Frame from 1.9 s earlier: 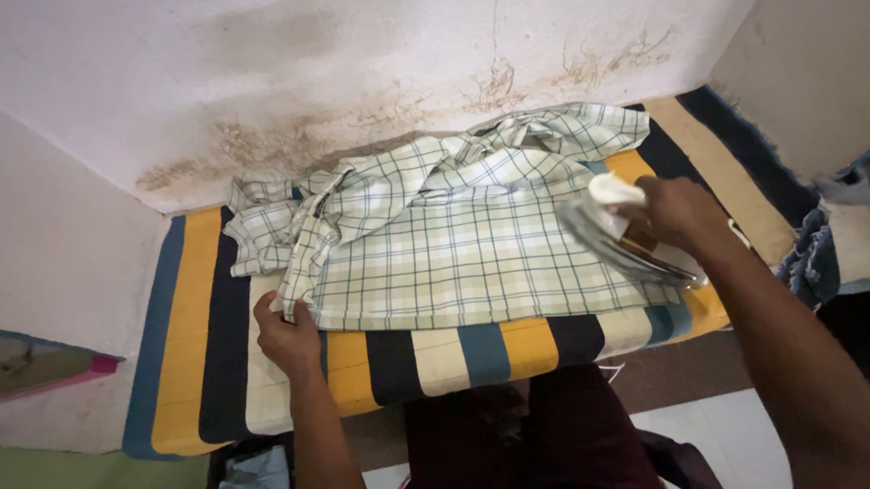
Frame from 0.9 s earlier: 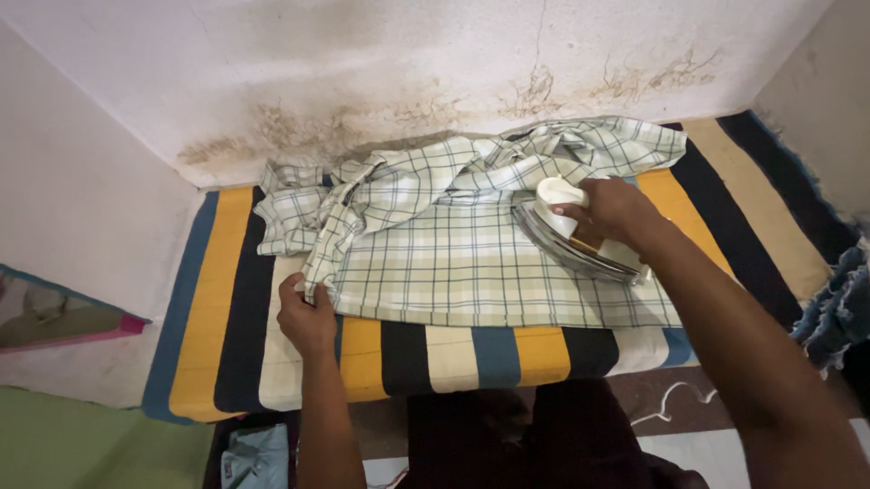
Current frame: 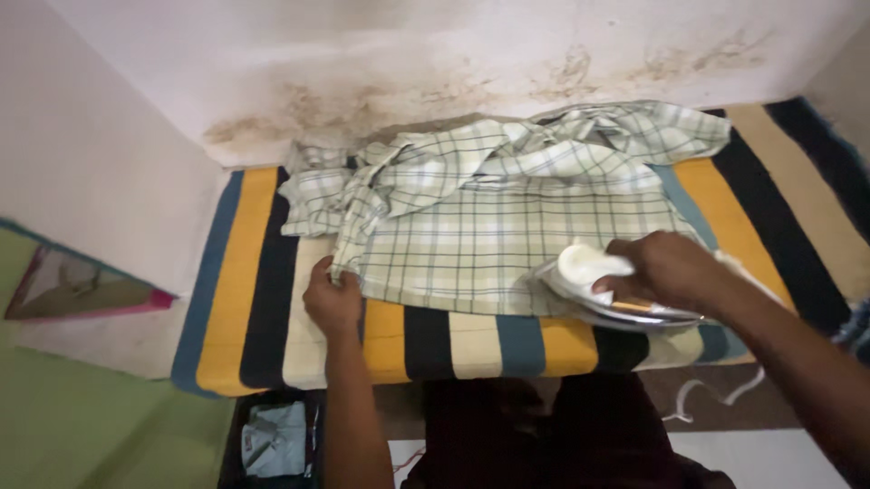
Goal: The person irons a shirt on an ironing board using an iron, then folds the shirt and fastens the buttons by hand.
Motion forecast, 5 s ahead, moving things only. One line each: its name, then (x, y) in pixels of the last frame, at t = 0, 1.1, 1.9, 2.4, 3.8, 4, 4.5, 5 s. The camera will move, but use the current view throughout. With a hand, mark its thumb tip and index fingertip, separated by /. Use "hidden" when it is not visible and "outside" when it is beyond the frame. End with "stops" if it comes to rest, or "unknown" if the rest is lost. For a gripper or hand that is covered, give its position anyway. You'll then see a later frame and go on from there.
white electric iron: (612, 291) (494, 298) (430, 287) (402, 290) (469, 304) (507, 304) (603, 310) (729, 333)
pale green plaid shirt: (496, 215) (515, 210) (516, 207) (515, 205) (521, 210) (516, 211) (513, 213) (507, 219)
left hand: (345, 272)/(329, 258) (335, 287)/(317, 269) (329, 284)/(325, 282) (328, 288)/(325, 285) stops
right hand: (598, 292)/(606, 257) (470, 294)/(490, 266) (395, 281)/(423, 254) (371, 286)/(399, 263) (432, 295)/(465, 281) (471, 294)/(500, 281) (571, 294)/(600, 278) (707, 304)/(746, 295)

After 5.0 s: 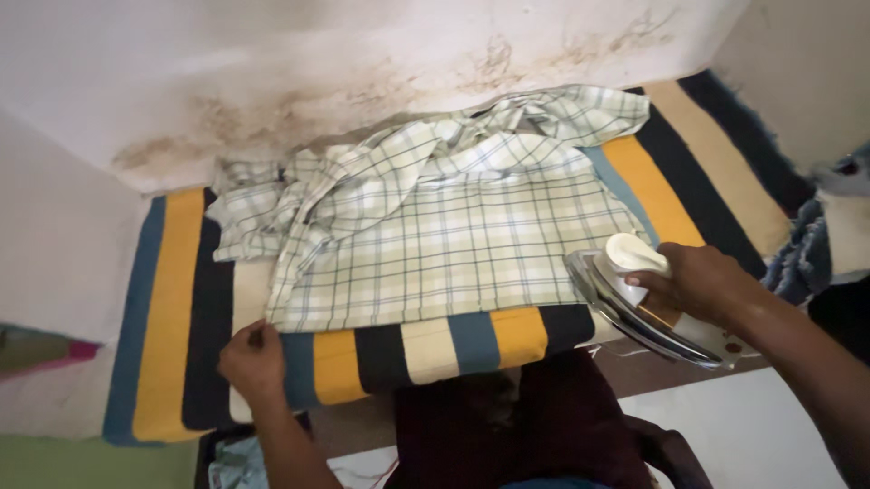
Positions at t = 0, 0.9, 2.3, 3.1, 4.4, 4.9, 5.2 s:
white electric iron: (650, 303) (672, 263) (696, 271) (682, 240) (707, 192) (722, 163) (723, 156)
left hand: (267, 324)/(260, 321) (488, 236)/(464, 209) (464, 228)/(422, 201) (461, 229)/(420, 200) stops
right hand: (627, 279)/(661, 265) (652, 223)/(692, 233) (675, 234)/(720, 244) (659, 202)/(696, 217) (696, 181)/(717, 170) (687, 141)/(726, 125) (589, 248)/(597, 196)

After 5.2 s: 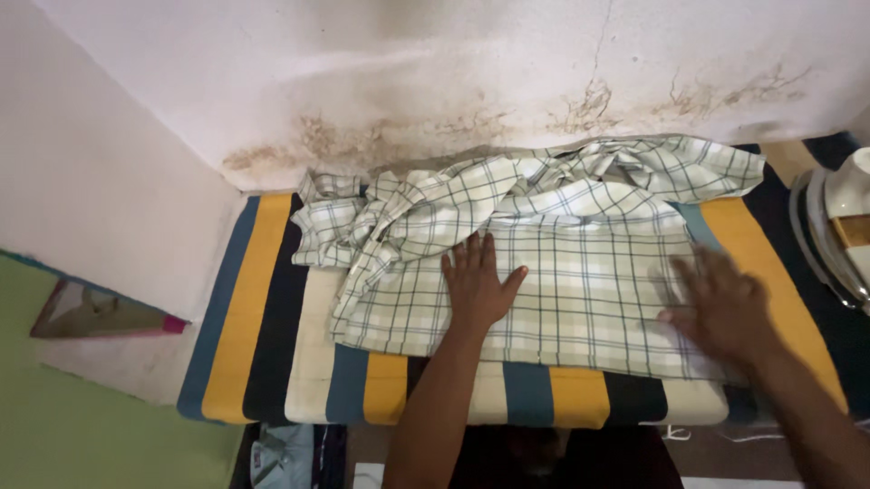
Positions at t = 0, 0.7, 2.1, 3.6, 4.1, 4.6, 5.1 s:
pale green plaid shirt: (530, 255) (530, 255) (487, 392) (468, 102) (486, 240) (476, 241) (475, 241)
left hand: (525, 270)/(486, 236) (386, 329)/(349, 303) (229, 366)/(221, 370) unknown
right hand: (666, 309)/(684, 254) (663, 376)/(651, 336) outside/(730, 440) (802, 127)/(789, 107) (642, 326)/(616, 303) (624, 297)/(617, 270) (620, 291)/(628, 268)

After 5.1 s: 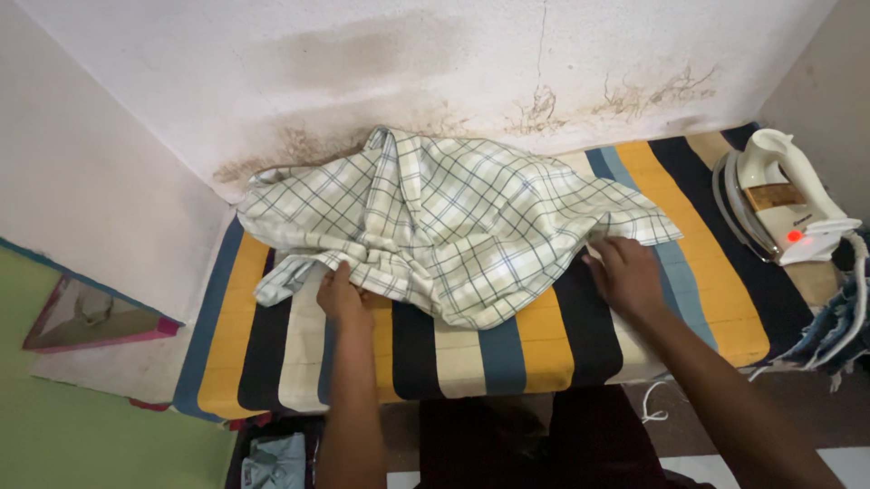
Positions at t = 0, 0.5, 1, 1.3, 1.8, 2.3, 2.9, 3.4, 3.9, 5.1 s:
pale green plaid shirt: (446, 225) (483, 251) (483, 242) (489, 310) (511, 398) (534, 421) (559, 417) (568, 419) (550, 244) (550, 273)
left hand: (347, 261)/(347, 261) (508, 342)/(475, 311) (450, 314)/(442, 292) (420, 395)/(424, 380) (392, 375)/(399, 344) (486, 420)/(481, 392) (496, 431)/(495, 408) (509, 442)/(511, 423) (404, 137)/(392, 102) (571, 379)/(575, 350)
right hand: (580, 266)/(586, 245) (557, 312)/(563, 287) (568, 292)/(572, 253) (590, 386)/(592, 361) (600, 367)/(586, 339) (575, 361)/(567, 324) (586, 311)/(585, 276) (602, 262)/(606, 228) (666, 35)/outside (711, 297)/(711, 301)

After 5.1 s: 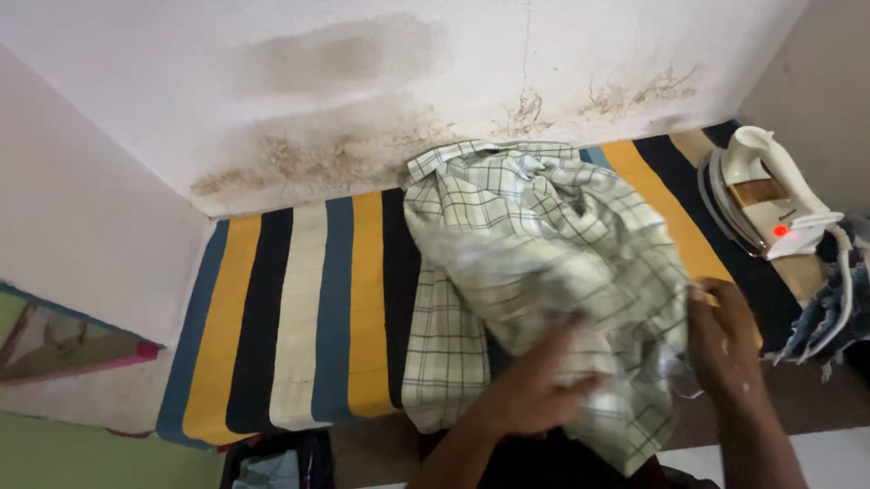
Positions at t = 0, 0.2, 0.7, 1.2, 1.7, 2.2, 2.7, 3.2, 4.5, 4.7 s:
pale green plaid shirt: (544, 278) (532, 274) (489, 249) (482, 250) (479, 268) (483, 267) (506, 291) (509, 284) (484, 251) (486, 252)
left hand: (575, 388)/(577, 358) (562, 336)/(534, 316) (286, 238)/(278, 246) (529, 318)/(504, 308) (391, 355)/(386, 354) (409, 367)/(377, 341) (501, 355)/(471, 319) (450, 248)/(444, 238) (415, 185)/(382, 153) (460, 287)/(431, 276)
right hand: (703, 294)/(702, 297) (638, 299)/(648, 271) (581, 196)/(589, 176) (580, 307)/(623, 255) (728, 288)/(731, 290) (691, 331)/(702, 335) (622, 352)/(652, 347) (616, 241)/(612, 214) (555, 139)/(596, 93) (571, 231)/(592, 240)

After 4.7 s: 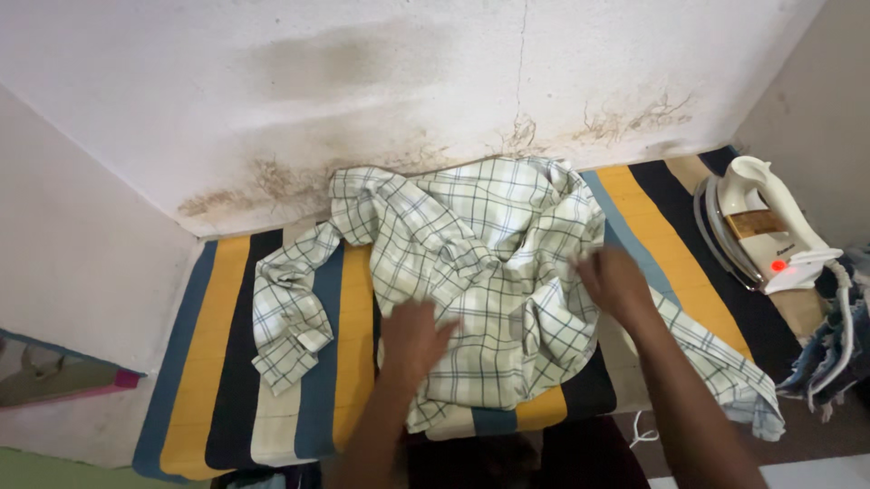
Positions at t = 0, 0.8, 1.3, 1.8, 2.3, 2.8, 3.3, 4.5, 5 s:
pale green plaid shirt: (483, 283) (473, 301) (487, 305) (491, 311) (471, 309) (472, 302) (465, 303) (471, 306) (473, 305)
left hand: (456, 319)/(426, 307) (311, 406)/(310, 410) (446, 361)/(414, 367) (477, 420)/(470, 411) (444, 348)/(423, 357) (463, 349)/(434, 345) (483, 365)/(487, 334) (371, 409)/(368, 408) (385, 407)/(375, 400)
right hand: (568, 262)/(590, 271) (650, 354)/(648, 361) (593, 350)/(615, 361) (627, 316)/(630, 303) (522, 340)/(539, 294) (517, 375)/(538, 357) (514, 347)/(520, 339) (536, 341)/(531, 339) (536, 342)/(531, 342)

